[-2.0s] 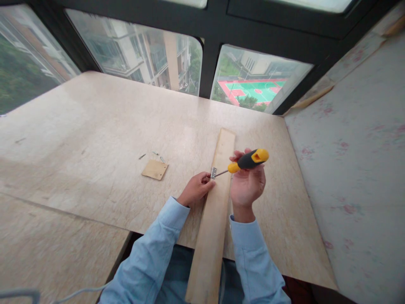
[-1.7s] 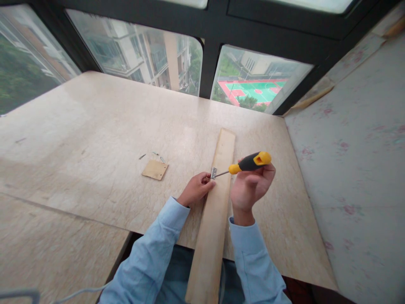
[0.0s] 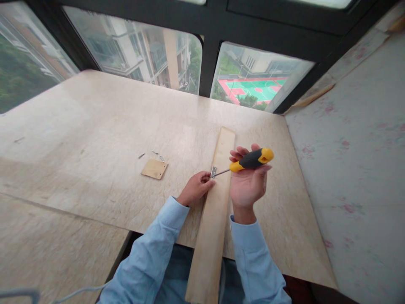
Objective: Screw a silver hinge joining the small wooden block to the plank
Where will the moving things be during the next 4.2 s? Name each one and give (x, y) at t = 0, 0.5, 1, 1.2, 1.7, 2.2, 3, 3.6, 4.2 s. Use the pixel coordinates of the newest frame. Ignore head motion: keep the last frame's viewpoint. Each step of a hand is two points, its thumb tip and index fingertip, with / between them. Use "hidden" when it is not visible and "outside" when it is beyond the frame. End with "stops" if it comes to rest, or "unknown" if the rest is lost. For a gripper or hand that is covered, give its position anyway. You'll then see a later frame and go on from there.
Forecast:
yellow and black screwdriver: (245, 163) (245, 161) (251, 165) (250, 161) (245, 168) (219, 170) (221, 171) (191, 153) (172, 152)
right hand: (271, 166)/(254, 149) (259, 163)/(256, 156) (247, 162)/(264, 153) (259, 161)/(253, 152) (232, 159)/(235, 159) (213, 172)/(217, 170) (217, 171)/(218, 170) (186, 159)/(188, 154) (171, 159)/(174, 153)

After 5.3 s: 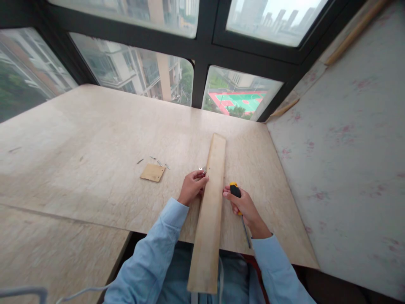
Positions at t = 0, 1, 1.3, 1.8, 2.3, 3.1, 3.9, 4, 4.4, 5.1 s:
yellow and black screwdriver: (239, 205) (225, 201) (197, 189) (192, 186) (191, 183) (167, 164) (166, 163) (165, 163) (171, 161) (146, 151)
long wooden plank: (211, 200) (209, 202) (185, 190) (180, 187) (178, 184) (159, 176) (157, 176) stops
silver hinge: (202, 171) hidden hidden hidden (109, 182) stops
left hand: (209, 177)/(206, 172) (187, 174)/(183, 168) (139, 173)/(137, 171) (129, 177)/(130, 175) (159, 172)/(159, 164) (147, 166)/(151, 163) (146, 167)/(149, 163) (146, 167)/(149, 163) (146, 167)/(149, 163) (144, 164)/(145, 161)
right hand: (223, 192)/(225, 188) (213, 189)/(221, 195) (188, 177)/(197, 178) (184, 175)/(192, 175) (183, 175)/(190, 175) (164, 171)/(173, 172) (164, 173)/(171, 170) (165, 173)/(171, 171) (163, 158)/(169, 153) (146, 159)/(153, 148)

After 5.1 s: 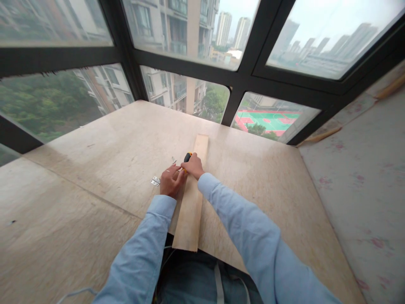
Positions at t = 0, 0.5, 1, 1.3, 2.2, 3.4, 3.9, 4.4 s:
yellow and black screwdriver: (187, 160) (182, 162) (182, 167) stops
left hand: (182, 171)/(182, 168) (184, 176)/(183, 173) (182, 176)/(183, 171) (181, 175)/(181, 170) (191, 170)/(188, 169) (245, 202)/(249, 202) (244, 204)/(250, 203) (245, 207)/(251, 204)
right hand: (182, 166)/(189, 157) (181, 169)/(184, 161) (200, 184)/(201, 170) (191, 198)/(197, 182) (193, 193)/(194, 180) (265, 196)/(259, 197) stops

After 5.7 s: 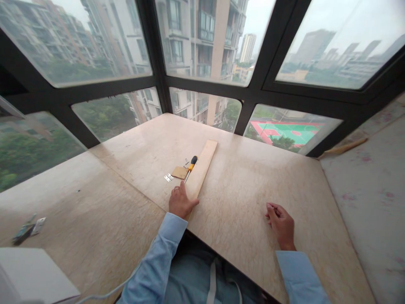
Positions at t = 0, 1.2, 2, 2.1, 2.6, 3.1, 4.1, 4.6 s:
long wooden plank: (198, 174) (212, 176) (201, 172) (203, 171) (231, 197) (240, 201) (260, 209) (298, 231)
left hand: (195, 198)/(184, 182) (208, 207)/(194, 183) (201, 207)/(185, 189) (199, 206)/(186, 191) (233, 214)/(229, 212) (237, 227)/(234, 231) (236, 220)/(234, 207) (241, 225)/(242, 219)
right hand: (268, 204)/(267, 205) (237, 199)/(235, 194) (203, 171)/(202, 170) (205, 171)/(204, 170) (238, 186)/(233, 185) (250, 189)/(238, 189) (254, 195)/(254, 194) (281, 209)/(296, 211)

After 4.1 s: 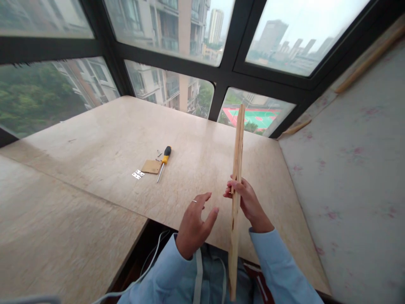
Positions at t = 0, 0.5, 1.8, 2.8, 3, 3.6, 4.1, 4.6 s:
long wooden plank: (237, 193) (266, 203) (266, 210) (265, 206) stops
left hand: (215, 208)/(213, 195) (221, 210)/(221, 204) (213, 206)/(215, 206) (215, 209)/(217, 209) (215, 208)/(218, 209) (213, 206)/(214, 217) stops
right hand: (231, 180)/(230, 179) (253, 188)/(263, 186) (256, 197)/(273, 198) (256, 199)/(272, 204) (257, 200)/(272, 205) (264, 207)/(271, 203) (254, 200)/(260, 192) (233, 193)/(232, 187)

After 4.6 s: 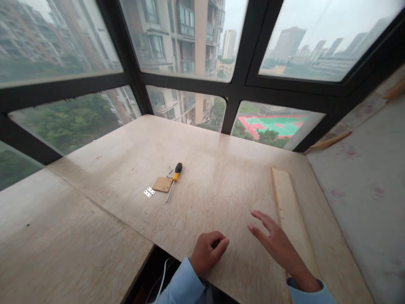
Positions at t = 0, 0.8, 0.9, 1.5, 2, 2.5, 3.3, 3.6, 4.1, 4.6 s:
small wooden block: (163, 184) (163, 184) (163, 184) (163, 185) (163, 185) (160, 180) (251, 211) (275, 214) (279, 210) (277, 209)
left hand: (227, 240)/(227, 249) (166, 190)/(156, 182) (166, 190)/(156, 183) (159, 194)/(165, 178) (157, 191)/(165, 184) (157, 189)/(161, 173) (238, 220)/(244, 197) (263, 223)/(268, 202) (268, 217)/(272, 199) (266, 216)/(267, 197)
right hand: (250, 222)/(249, 213) (247, 226)/(244, 220) (247, 226)/(244, 221) (246, 225)/(244, 221) (245, 225)/(244, 219) (245, 225)/(243, 219) (272, 234)/(266, 223) (307, 238)/(300, 231) (283, 221)/(284, 203) (281, 217)/(277, 201)

